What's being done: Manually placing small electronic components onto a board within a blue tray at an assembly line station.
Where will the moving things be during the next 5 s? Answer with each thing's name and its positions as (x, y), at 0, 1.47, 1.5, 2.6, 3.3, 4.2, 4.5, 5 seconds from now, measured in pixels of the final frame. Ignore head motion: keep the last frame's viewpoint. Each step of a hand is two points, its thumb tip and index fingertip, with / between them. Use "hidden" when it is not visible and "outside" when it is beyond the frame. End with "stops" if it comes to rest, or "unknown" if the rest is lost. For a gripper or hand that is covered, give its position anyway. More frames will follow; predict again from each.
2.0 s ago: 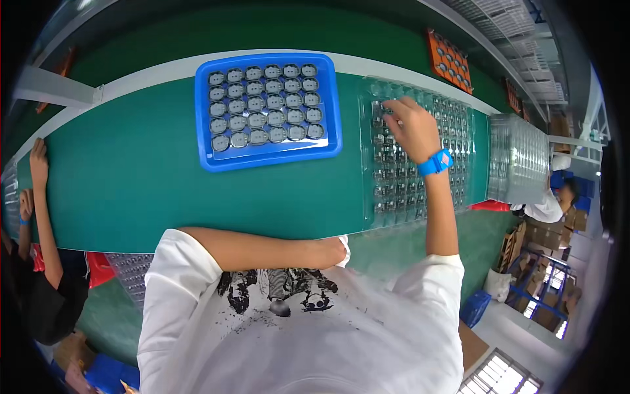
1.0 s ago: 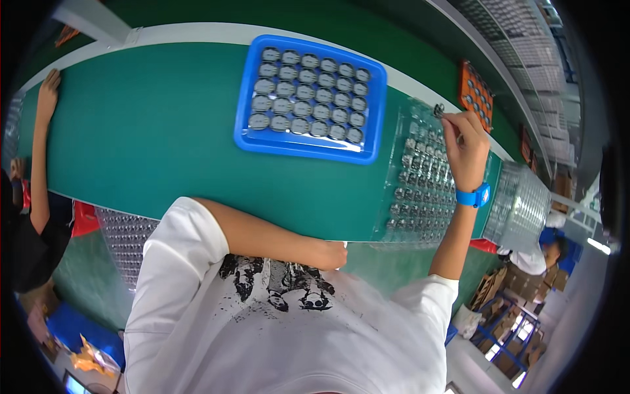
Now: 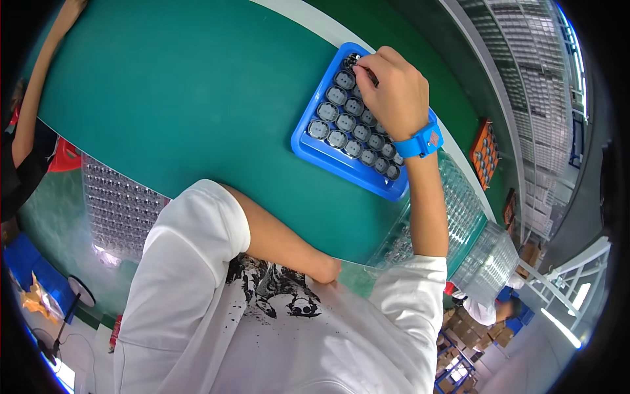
small round black circuit board: (351, 61) (364, 69) stops
small round black circuit board: hidden hidden hidden hidden (466, 205) (434, 119) (404, 89) (396, 93)
left hand: (338, 278)/(337, 278) (309, 277)/(312, 276) (310, 276)/(314, 276) (301, 275)/(302, 272) (304, 273)/(304, 267) (307, 275)/(308, 270) (310, 272)/(309, 270) (312, 274)/(315, 273)
right hand: (358, 68)/(361, 66) (383, 86)/(385, 83) (383, 86)/(385, 83) (458, 202)/(460, 197) (463, 208)/(465, 204) (438, 127)/(441, 124) (405, 98)/(408, 96) (403, 102)/(405, 99)

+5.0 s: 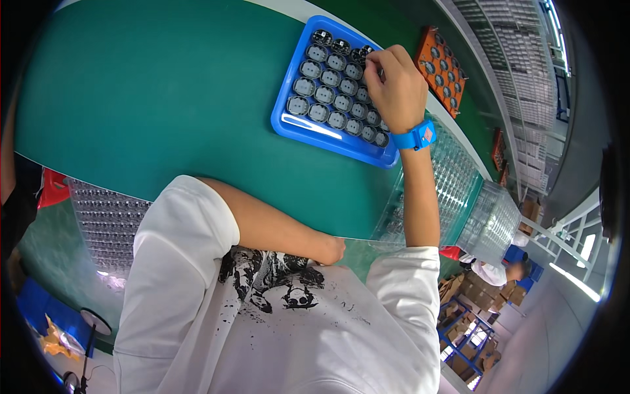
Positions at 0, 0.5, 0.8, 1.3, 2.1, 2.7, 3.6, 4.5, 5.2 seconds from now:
small round black circuit board: hidden (381, 53) (375, 63) stops
small round black circuit board: hidden hidden hidden hidden hidden hidden (451, 163) (388, 70) (386, 69)
left hand: (319, 257)/(322, 255) (319, 259)/(322, 257) (321, 260)/(320, 255) (316, 258)/(321, 257) (313, 255)/(311, 252) (310, 249)/(308, 249) (308, 252)/(308, 250) (313, 255)/(314, 252) (315, 258)/(317, 250)
right hand: (371, 62)/(372, 59) (385, 63)/(387, 58) (379, 71)/(380, 67) (379, 71)/(380, 67) (459, 168)/(460, 161) (467, 167)/(467, 165) (452, 169)/(454, 164) (395, 79)/(397, 75) (391, 78)/(393, 74)

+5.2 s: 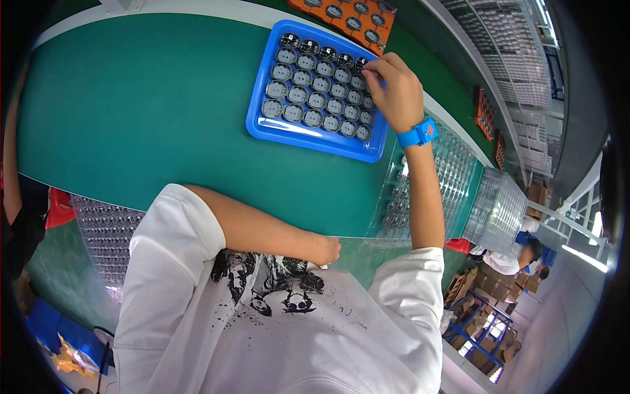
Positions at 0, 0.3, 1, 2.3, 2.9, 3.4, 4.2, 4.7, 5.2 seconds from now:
orange fixture board with round parts: (345, 17) (345, 17) (345, 17) (345, 17) (345, 17) outside outside outside (69, 104)
orange fixture board with round parts: (484, 113) (484, 113) (484, 113) (484, 113) (484, 113) (484, 113) (465, 82) (463, 55) (219, 67)
small round black circuit board: (361, 64) (361, 64) (359, 67) (357, 64) (381, 74) stops
small round black circuit board: hidden hidden (374, 75) hidden hidden (397, 86) stops
left hand: (316, 262)/(317, 254) (315, 261)/(317, 253) (318, 260)/(315, 253) (317, 258)/(316, 252) (378, 161)/(381, 167) outside outside outside (58, 142)/(57, 130)
right hand: (367, 72)/(368, 68) (365, 72)/(367, 68) (383, 80)/(384, 76) (361, 70)/(362, 66) (359, 74)/(364, 68) (426, 81)/(427, 71) (452, 74)/(452, 76) (462, 63)/(460, 66) (266, 48)/(252, 49)

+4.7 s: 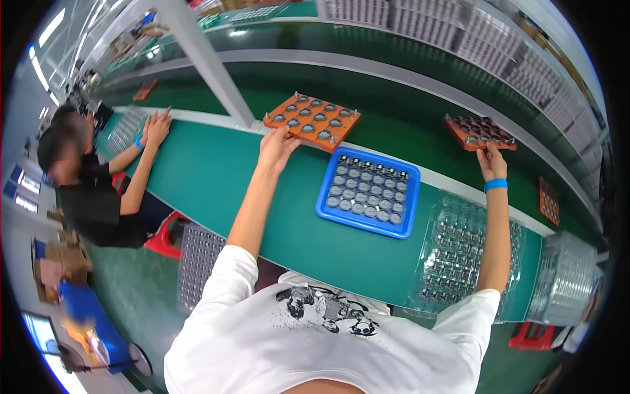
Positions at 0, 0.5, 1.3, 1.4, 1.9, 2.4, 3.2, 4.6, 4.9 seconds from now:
orange fixture board with round parts: (312, 120) (203, 175) (210, 144) stops
orange fixture board with round parts: (480, 133) (288, 170) (247, 172) stops
small round black circuit board: hidden hidden hidden hidden hidden hidden hidden (502, 229) (480, 204)
left hand: (284, 126)/(289, 124) (190, 192)/(190, 185) (227, 193)/(228, 187) (263, 198)/(265, 191) (295, 198)/(299, 193) (299, 192)/(304, 188) (396, 173)/(395, 170) (391, 263)/(394, 262) (402, 273)/(402, 271)
right hand: (488, 142)/(488, 145) (321, 166)/(316, 167) (381, 167)/(378, 163) (422, 166)/(420, 162) (411, 171)/(412, 171) (470, 181)/(471, 179) (503, 239)/(503, 236) (503, 234)/(503, 230) (486, 209)/(485, 205)

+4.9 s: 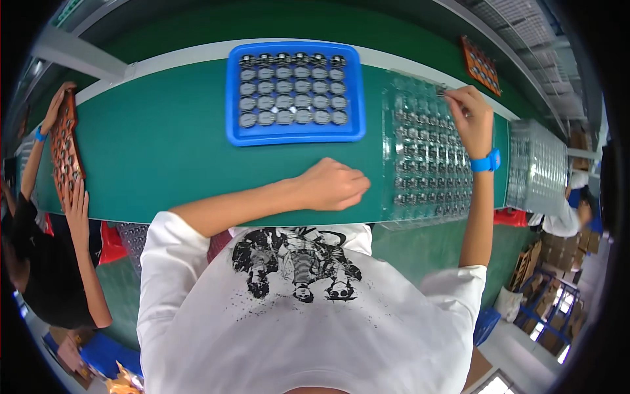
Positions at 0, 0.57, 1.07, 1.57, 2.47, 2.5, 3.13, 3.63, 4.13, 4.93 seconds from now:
small round black circuit board: (442, 92) (254, 74) (257, 75) (253, 65) stops
left hand: (356, 190)/(356, 188) (373, 199)/(369, 193) (376, 201)/(373, 193) (373, 198)/(370, 192) (369, 198)/(364, 192) (367, 197)/(362, 192) (351, 163)/(355, 160) (307, 104)/(311, 102) (310, 114)/(313, 113) (320, 116)/(323, 119)
right hand: (449, 98)/(448, 92) (265, 76)/(266, 71) (263, 76)/(263, 72) (278, 71)/(278, 68) (296, 66)/(296, 55) (301, 63)/(301, 51) (488, 174)/(488, 168) unknown

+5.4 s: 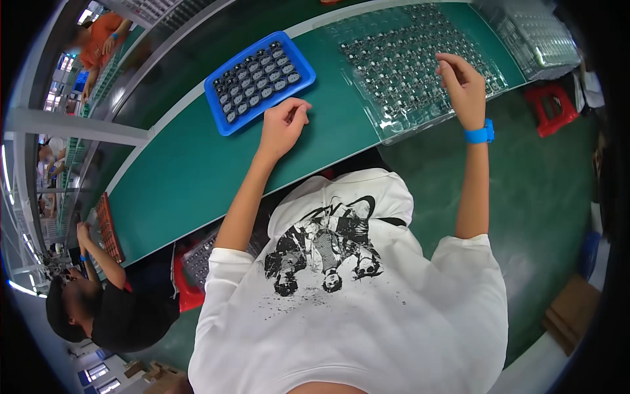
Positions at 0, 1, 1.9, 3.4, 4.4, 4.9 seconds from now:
small round black circuit board: hidden hidden hidden (419, 15) (421, 8) (252, 66)
left hand: (304, 108)/(308, 108) (315, 115)/(319, 114) (320, 112)/(322, 111) (340, 128)/(342, 124) (349, 121)/(347, 121) (360, 121)/(352, 119)
right hand: (442, 64)/(435, 54) (417, 44)/(413, 38) (417, 44)/(413, 40) (426, 14)/(422, 11) (426, 8)/(424, 8) (263, 61)/(256, 58)

